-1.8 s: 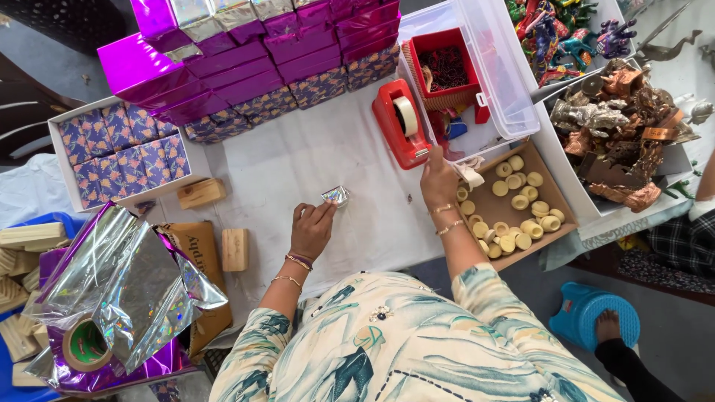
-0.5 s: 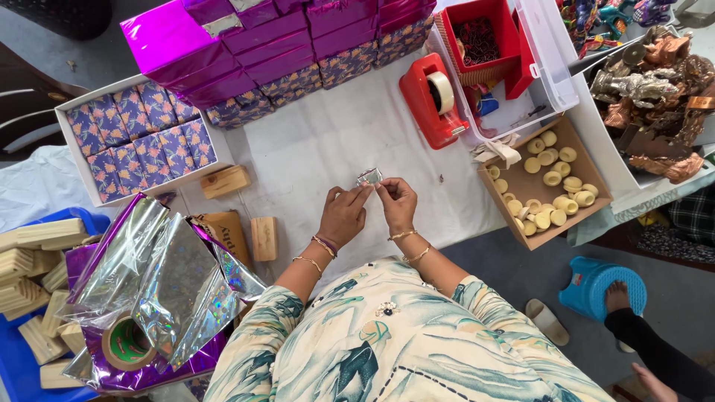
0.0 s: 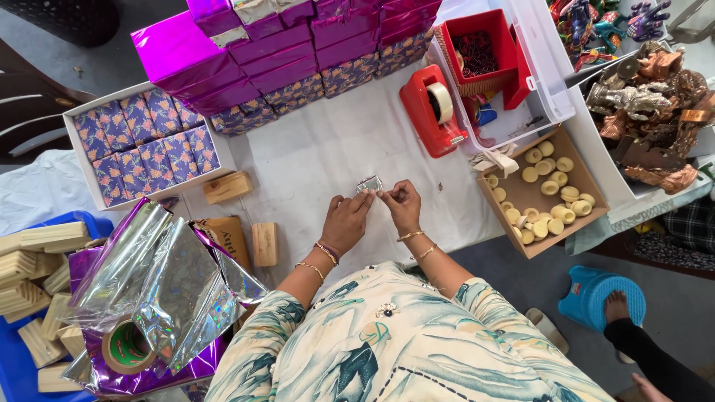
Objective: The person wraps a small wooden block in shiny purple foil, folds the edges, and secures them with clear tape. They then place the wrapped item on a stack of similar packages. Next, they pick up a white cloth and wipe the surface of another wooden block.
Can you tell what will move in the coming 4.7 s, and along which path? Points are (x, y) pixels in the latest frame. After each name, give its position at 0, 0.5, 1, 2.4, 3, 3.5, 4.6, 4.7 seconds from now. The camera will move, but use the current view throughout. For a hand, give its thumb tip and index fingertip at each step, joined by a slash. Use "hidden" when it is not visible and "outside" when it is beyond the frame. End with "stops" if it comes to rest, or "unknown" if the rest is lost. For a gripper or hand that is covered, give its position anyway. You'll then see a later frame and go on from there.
small block wrapped in shiny silver-purple foil: (370, 185) (373, 189) (385, 186) (376, 202) (380, 199) (380, 198) (379, 202) (376, 203)
left hand: (360, 213)/(373, 191) (378, 200)/(371, 165) (372, 207)/(363, 189) (369, 202)/(358, 179) (387, 221)/(360, 182) (384, 199)/(378, 193) (387, 204)/(378, 197) (387, 204)/(378, 196)
right hand: (382, 191)/(395, 190) (397, 203)/(403, 202) (387, 211)/(387, 188) (381, 208)/(385, 192) (382, 209)/(387, 187) (382, 208)/(386, 190) (398, 205)/(397, 194) (394, 211)/(386, 204)

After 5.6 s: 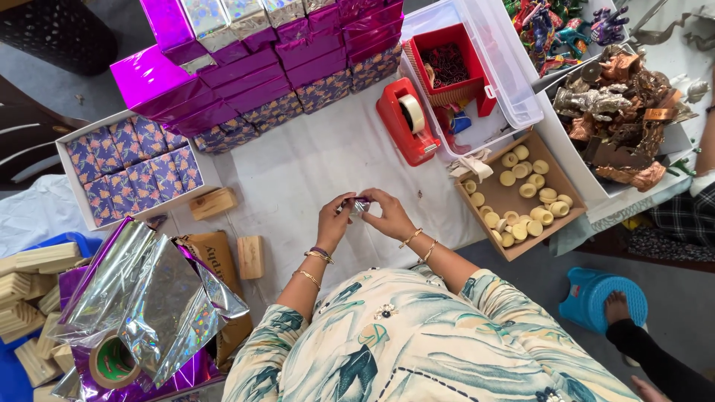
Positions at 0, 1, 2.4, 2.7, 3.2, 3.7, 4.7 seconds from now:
left hand: (352, 201)/(356, 194) (349, 208)/(346, 202) (351, 221)/(348, 210) (346, 203)/(344, 198) (348, 204)/(344, 195) (351, 203)/(349, 193) (344, 201)/(321, 176)
right hand: (360, 215)/(361, 191) (360, 202)/(358, 197) (358, 196)/(359, 191) (361, 196)/(359, 190) (363, 206)/(357, 186) (358, 206)/(360, 189) (354, 206)/(351, 192)

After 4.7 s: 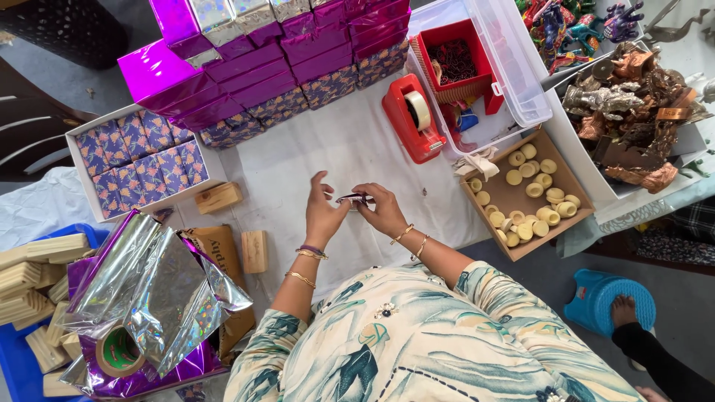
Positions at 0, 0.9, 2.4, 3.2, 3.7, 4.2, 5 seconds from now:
left hand: (346, 198)/(324, 173) (345, 194)/(338, 174) (349, 213)/(347, 206) (349, 215)/(350, 207) (353, 217)/(353, 204) (355, 221)/(356, 206) (349, 207)/(342, 197)
right hand: (356, 203)/(353, 189) (356, 205)/(353, 189) (360, 202)/(353, 187) (363, 209)/(372, 186) (354, 193)/(354, 191) (363, 206)/(366, 200) (360, 202)/(356, 192)

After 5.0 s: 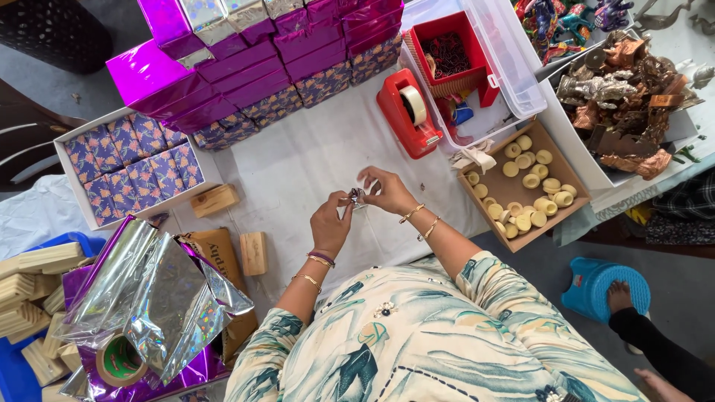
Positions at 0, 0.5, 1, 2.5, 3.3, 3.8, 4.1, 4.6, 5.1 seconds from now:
left hand: (351, 203)/(345, 194) (354, 205)/(353, 197) (355, 213)/(358, 202) (361, 208)/(354, 195) stops
right hand: (362, 198)/(358, 188) (363, 202)/(359, 197) (365, 210)/(362, 206) (370, 207)/(368, 208) (370, 209)/(370, 205) (430, 135)/(434, 131) (432, 136)/(436, 134) (436, 139)/(451, 127) (435, 143)/(448, 136)

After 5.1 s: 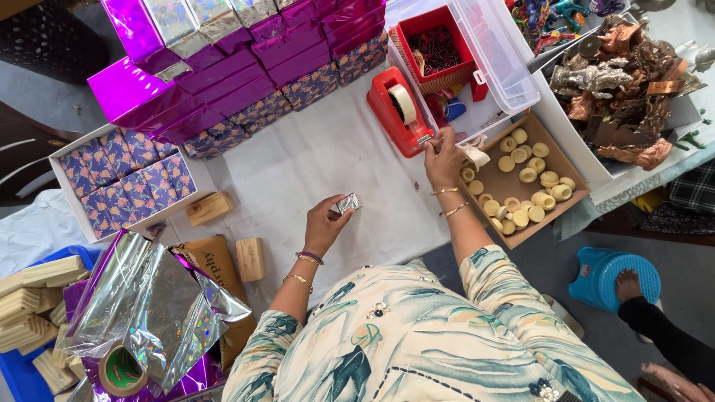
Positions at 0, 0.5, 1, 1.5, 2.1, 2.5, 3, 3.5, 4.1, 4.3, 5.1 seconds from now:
small block wrapped in shiny silver-purple foil: (346, 204) (345, 204) (338, 199) (338, 197) (339, 199) (339, 197) (337, 198) (338, 199) (350, 216) (345, 221) (350, 241)
piece of clear tape: (430, 142) (429, 145) (395, 182) (357, 200) (352, 197) (351, 198) hidden hidden hidden hidden hidden
left hand: (352, 211)/(344, 197) (352, 211)/(343, 196) (347, 205)/(336, 193) (346, 203)/(334, 191) (347, 203)/(336, 192) (347, 205)/(336, 191) (345, 204)/(334, 192) (346, 205)/(336, 193) (344, 242)/(333, 212) (346, 251)/(322, 225) (344, 255)/(338, 234)
right hand: (425, 142)/(438, 134) (425, 143)/(434, 147) (396, 180)/(396, 176) (360, 201)/(361, 199) (349, 199)/(361, 190) (351, 199)/(362, 194) (351, 198)/(357, 196) (353, 200)/(361, 188) (360, 231)/(355, 215) (364, 231)/(358, 206) (374, 246)/(360, 225)

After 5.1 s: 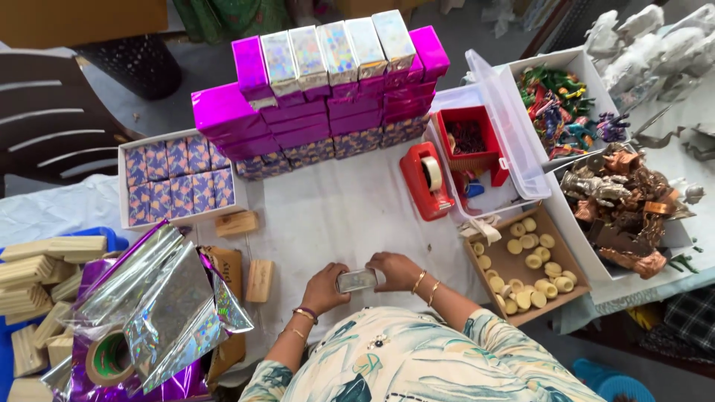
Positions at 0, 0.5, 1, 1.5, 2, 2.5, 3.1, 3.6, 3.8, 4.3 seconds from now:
small block wrapped in shiny silver-purple foil: (357, 280) (446, 102) (414, 35) (413, 39) (413, 39) (413, 39) (413, 39) hidden hidden hidden
small wooden block: (236, 223) (236, 223) (236, 223) (236, 223) (236, 223) (236, 223) (236, 223) (236, 223) (220, 221) (270, 229)
left hand: (348, 293)/(346, 272) (329, 276)/(318, 255) (312, 288)/(304, 275) (314, 293)/(305, 278) (294, 278)/(285, 264) (82, 324)/(67, 315) (53, 353)/(33, 369) outside outside (98, 386)/(81, 380)
right hand: (378, 291)/(368, 268) (440, 134)/(458, 130) (417, 68)/(427, 43) (420, 69)/(427, 41) (372, 282)/(360, 267) (380, 280)/(372, 257) (376, 280)/(370, 258) (286, 256)/(276, 236) (232, 237)/(228, 209) (276, 243)/(277, 220)

